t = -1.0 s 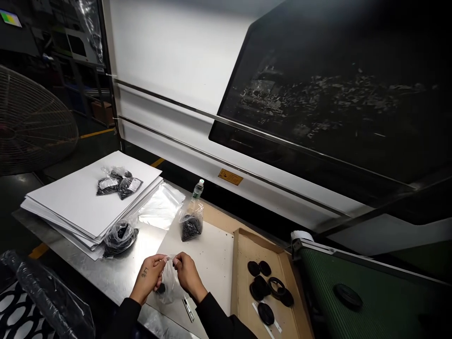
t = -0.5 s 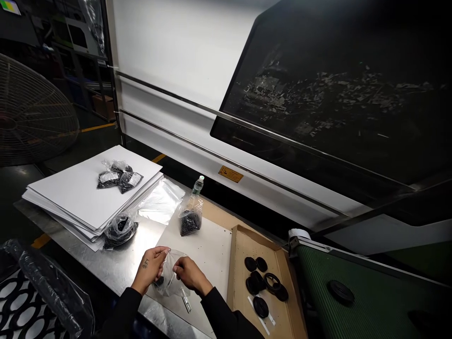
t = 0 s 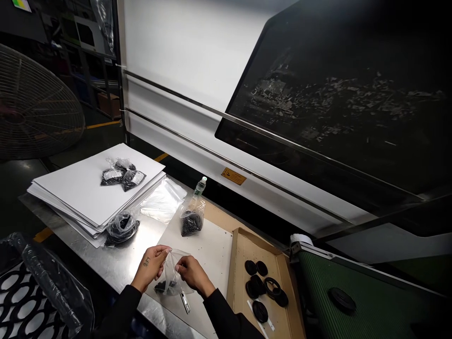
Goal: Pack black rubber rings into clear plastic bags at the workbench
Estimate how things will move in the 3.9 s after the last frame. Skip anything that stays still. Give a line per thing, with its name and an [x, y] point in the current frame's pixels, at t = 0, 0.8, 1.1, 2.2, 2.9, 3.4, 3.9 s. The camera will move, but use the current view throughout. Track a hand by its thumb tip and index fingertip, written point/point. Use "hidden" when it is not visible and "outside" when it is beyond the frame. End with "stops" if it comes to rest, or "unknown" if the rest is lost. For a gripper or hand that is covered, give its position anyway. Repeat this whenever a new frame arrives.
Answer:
clear plastic bag with a few black parts: [170, 276] [173, 280] [173, 281] [175, 282] [169, 281] [143, 271] [144, 257]
left hand: [170, 247]/[171, 248] [172, 250]/[174, 252] [172, 251]/[173, 253] [172, 253]/[172, 258] [166, 252]/[168, 257] [140, 261]/[142, 267] [137, 255]/[138, 257]
right hand: [178, 267]/[178, 273] [179, 270]/[178, 275] [178, 262]/[176, 272] [180, 261]/[179, 269] [182, 270]/[173, 267] [120, 220]/[116, 222] [119, 219]/[122, 219]

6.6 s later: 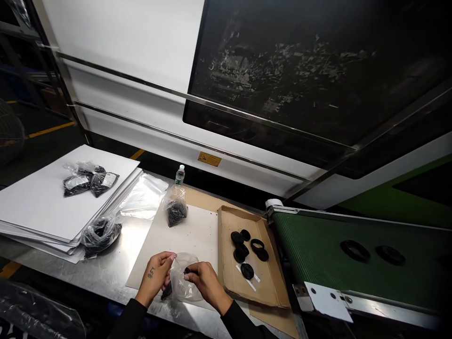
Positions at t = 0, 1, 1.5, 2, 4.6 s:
right hand: [187, 278]/[197, 282] [193, 262]/[188, 267] [193, 274]/[186, 271] [193, 277]/[186, 270] [103, 219]/[106, 223]

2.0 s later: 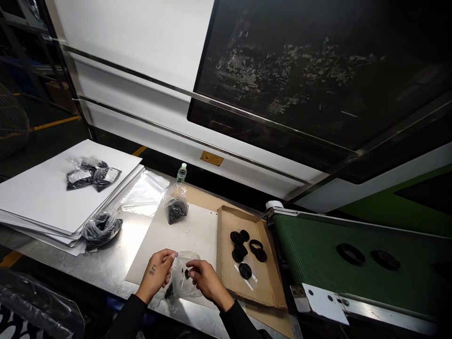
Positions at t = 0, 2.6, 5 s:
clear plastic bag with a few black parts: [182, 277] hidden [131, 257]
right hand: [193, 274]/[186, 267] [106, 213]/[109, 217] [107, 210]/[110, 212]

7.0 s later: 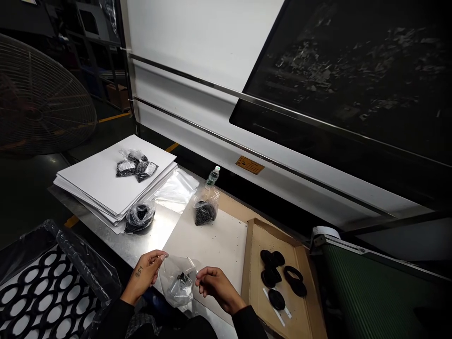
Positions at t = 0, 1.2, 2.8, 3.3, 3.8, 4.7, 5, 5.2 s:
clear plastic bag with a few black parts: [178, 281] [189, 289] [155, 266] [151, 255] [147, 246] [160, 258] [163, 264] [159, 265]
left hand: [166, 254]/[167, 254] [182, 282]/[178, 281] [152, 254]/[150, 263] unknown
right hand: [203, 280]/[197, 278] [197, 282]/[200, 285] [150, 212]/[148, 213] [138, 211]/[141, 210] [139, 203]/[141, 204] [166, 259]/[162, 253] [173, 257]/[166, 244] [167, 257]/[161, 244]

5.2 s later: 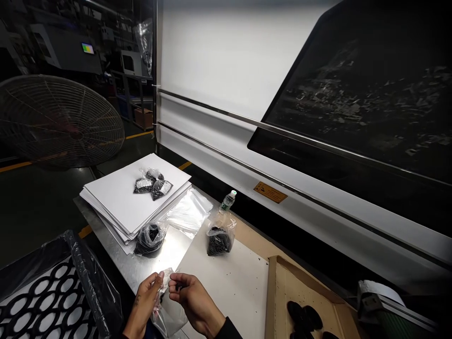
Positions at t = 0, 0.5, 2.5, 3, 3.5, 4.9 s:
clear plastic bag with a few black parts: [167, 305] [166, 299] hidden hidden [163, 285] hidden
right hand: [177, 297]/[171, 278] [170, 303]/[164, 304] unknown

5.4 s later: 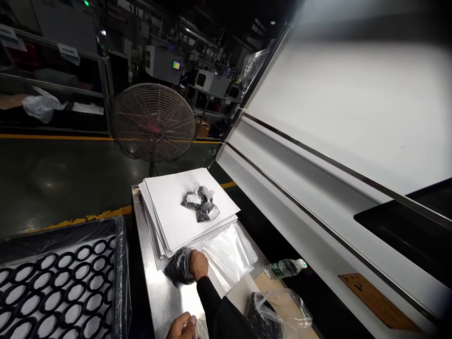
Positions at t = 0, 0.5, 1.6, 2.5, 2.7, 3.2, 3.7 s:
clear plastic bag with a few black parts: hidden hidden [194, 330] outside outside outside outside
small black rubber piece: hidden hidden hidden [199, 271] outside outside hidden
right hand: [194, 257]/[191, 257] [199, 258]/[197, 257] [184, 270]/[187, 256] [203, 268]/[200, 269] [218, 338]/[215, 337] outside outside

